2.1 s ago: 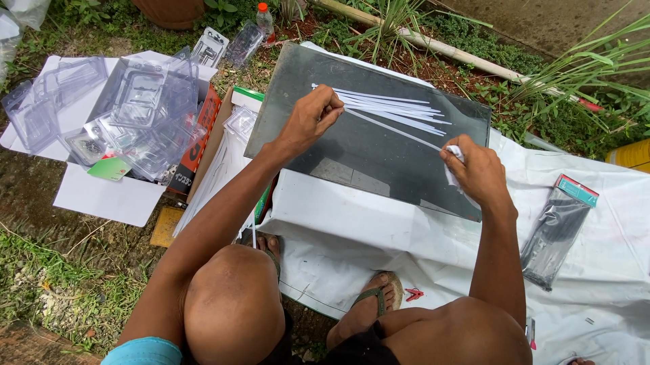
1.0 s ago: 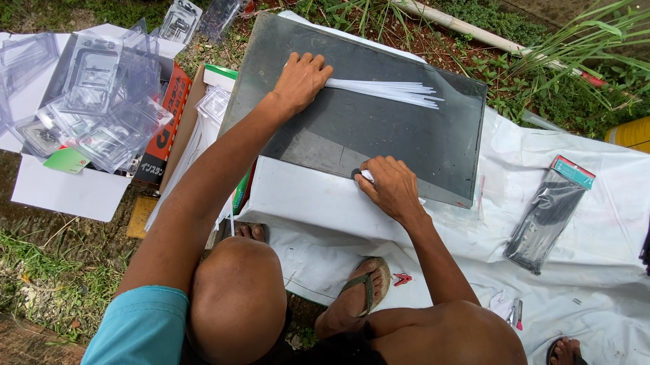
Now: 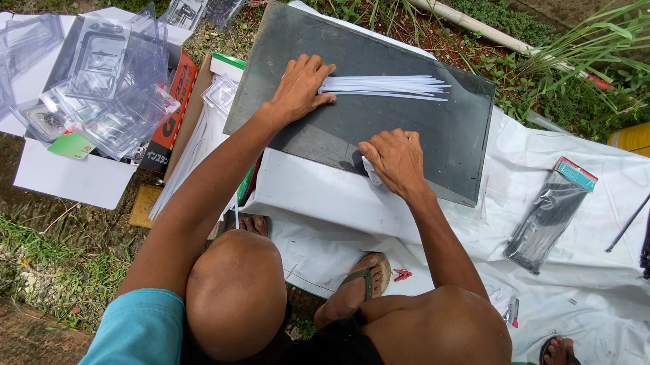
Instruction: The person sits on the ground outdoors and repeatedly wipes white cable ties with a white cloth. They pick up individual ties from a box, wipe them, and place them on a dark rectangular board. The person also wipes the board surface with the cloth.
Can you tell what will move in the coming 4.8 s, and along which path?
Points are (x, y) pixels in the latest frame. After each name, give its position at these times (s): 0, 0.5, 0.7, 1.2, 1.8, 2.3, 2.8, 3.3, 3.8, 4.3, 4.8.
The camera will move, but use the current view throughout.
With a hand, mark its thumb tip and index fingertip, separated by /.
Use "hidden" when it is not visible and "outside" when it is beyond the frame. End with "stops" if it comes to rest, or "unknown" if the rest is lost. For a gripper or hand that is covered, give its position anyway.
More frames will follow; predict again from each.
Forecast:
bundle of white cable ties: (376, 86) (382, 84) (383, 85) (381, 86) (384, 87) (365, 75) (359, 70) (360, 79) (370, 82) stops
left hand: (335, 98)/(334, 67) (335, 96)/(333, 93) (341, 96)/(337, 98) (349, 114)/(340, 93) (340, 95)/(342, 99) (349, 101)/(351, 105) (344, 98)/(347, 97) (353, 106)/(353, 108) stops
right hand: (363, 145)/(374, 158) (366, 113)/(365, 108) (367, 110)/(371, 103) (362, 115)/(361, 106) (376, 110)/(372, 108) (367, 100)/(363, 102) (376, 117)/(368, 119) (358, 108)/(358, 111) (362, 102)/(364, 103) (362, 99)/(365, 101) (364, 101)/(361, 105)

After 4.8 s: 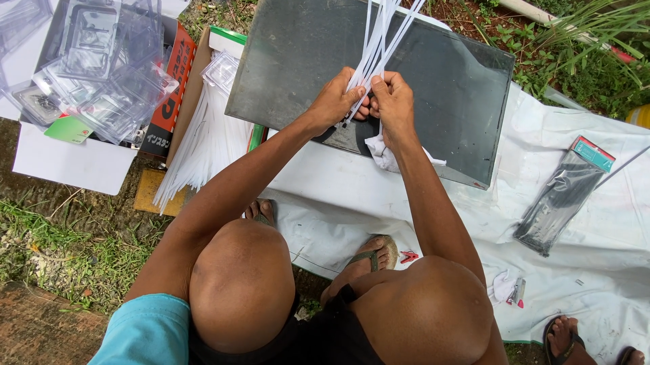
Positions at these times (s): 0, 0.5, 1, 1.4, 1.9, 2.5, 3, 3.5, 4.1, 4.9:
bundle of white cable ties: (377, 56) (383, 56) (388, 49) (386, 50) (392, 49) (404, 45) (412, 44) (406, 47) (413, 43) (419, 51)
left hand: (365, 85)/(364, 85) (363, 79)/(364, 80) (362, 81)/(361, 84) (370, 87)/(362, 87) (367, 83)/(362, 86) (365, 77)/(365, 86) (365, 76)/(371, 84) (379, 85)/(374, 84) (369, 76)/(367, 80) (375, 82)/(380, 91)
right hand: (374, 76)/(370, 80) (389, 68)/(386, 73) (396, 66)/(393, 82) (377, 66)/(380, 76) (380, 68)/(379, 74) (388, 81)/(389, 74) (409, 68)/(402, 77) (382, 70)/(381, 85) (413, 65)/(399, 83) (407, 62)/(398, 66)

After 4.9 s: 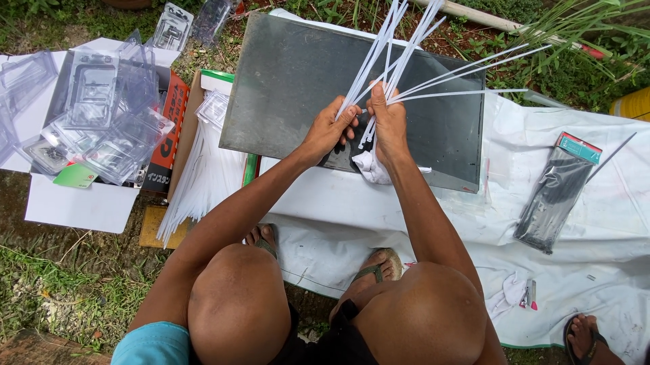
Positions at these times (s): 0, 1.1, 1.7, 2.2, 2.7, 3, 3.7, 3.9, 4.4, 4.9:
bundle of white cable ties: (388, 73) (392, 76) (383, 76) (387, 77) (385, 76) (383, 79) (391, 79) (391, 78) (413, 77) (395, 63)
left hand: (352, 104)/(359, 112) (351, 103)/(360, 118) (353, 105)/(356, 124) (355, 108)/(354, 117) (365, 110)/(370, 98) (365, 112)/(369, 112) (381, 126)/(379, 94) (382, 125)/(376, 100) (372, 108)/(377, 108) (383, 120)/(381, 115)
right hand: (378, 83)/(372, 87) (379, 87)/(371, 96) (364, 90)/(361, 92) (369, 90)/(363, 95) (368, 89)/(361, 73) (372, 86)/(359, 79) (377, 83)/(366, 95) (377, 87)/(365, 88) (375, 86)/(386, 105) (392, 76)/(385, 79)

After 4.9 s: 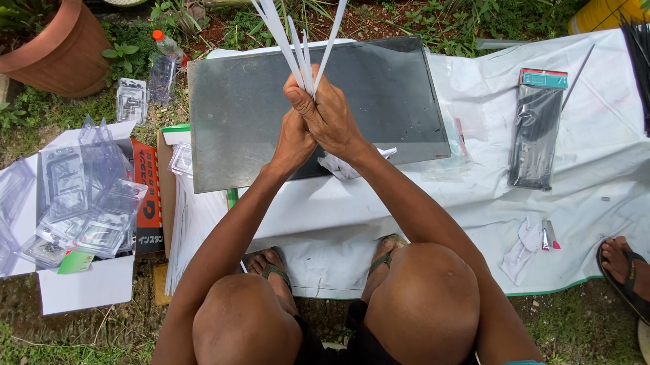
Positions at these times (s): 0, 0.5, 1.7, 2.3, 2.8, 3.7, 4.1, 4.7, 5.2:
white cloth: (343, 167) (343, 167) (343, 167) (343, 167) (341, 164) (338, 151) stops
bundle of white cable ties: (306, 73) (326, 86) (321, 99) (323, 99) (317, 104) stops
left hand: (323, 124)/(319, 121) (321, 130)/(318, 125) (299, 126)/(292, 107) (294, 133)/(288, 110) (286, 130)/(280, 108) (208, 214)/(200, 208) (207, 208)/(196, 211) (195, 210)/(196, 211) (175, 238)/(176, 248)
right hand: (290, 90)/(293, 93) (307, 82)/(296, 92) (336, 116)/(341, 97) (331, 149)/(336, 126) (329, 175)/(334, 140) (335, 147)/(343, 141) (334, 147)/(343, 140) (333, 147)/(342, 140) (337, 143)/(340, 139)

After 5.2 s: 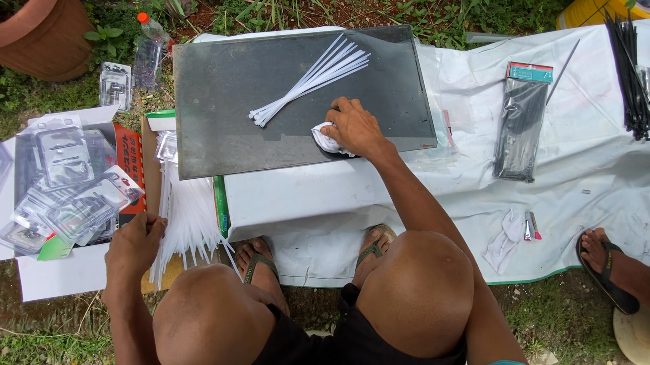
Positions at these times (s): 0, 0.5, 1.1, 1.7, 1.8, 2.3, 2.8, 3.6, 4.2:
white cloth: (326, 139) (304, 98) (312, 101) (301, 114) (302, 115) (298, 115) (320, 132) (376, 122) (303, 113)
single white cable tie: (162, 218) (292, 148) (316, 165) hidden hidden hidden hidden (294, 98) (381, 108)
left hand: (158, 222)/(160, 231) (291, 153)/(292, 158) (304, 131)/(304, 137) (301, 130)/(286, 117) (300, 131)/(290, 121) (298, 134)/(295, 133) (302, 125)/(301, 122) (216, 98)/(215, 106) (302, 111)/(302, 118)
right hand: (324, 128)/(328, 125) (335, 88)/(328, 98) (306, 105)/(311, 91) (292, 116)/(294, 110) (295, 124)/(298, 116) (309, 117)/(311, 115) (323, 99)/(318, 108) (376, 91)/(379, 99) (310, 104)/(305, 97)

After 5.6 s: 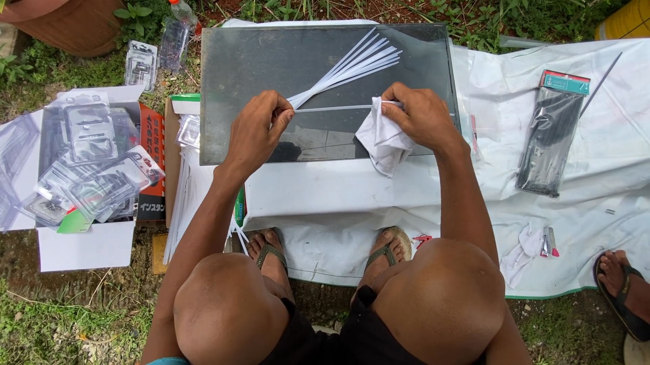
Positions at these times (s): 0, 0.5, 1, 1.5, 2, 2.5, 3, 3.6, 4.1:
white cloth: (384, 137) (396, 140) (367, 163) stops
single white cable tie: (340, 107) (330, 87) hidden hidden hidden hidden hidden hidden hidden
left hand: (290, 112)/(288, 116) (269, 103)/(268, 104) (289, 109)/(283, 106) (293, 118)/(285, 105) (187, 128)/(181, 126) (183, 160)/(179, 160) (212, 185)/(202, 179) (213, 184)/(203, 174) (209, 165)/(198, 155)
right hand: (382, 106)/(386, 104) (389, 122)/(394, 122) (352, 148)/(360, 147) stops

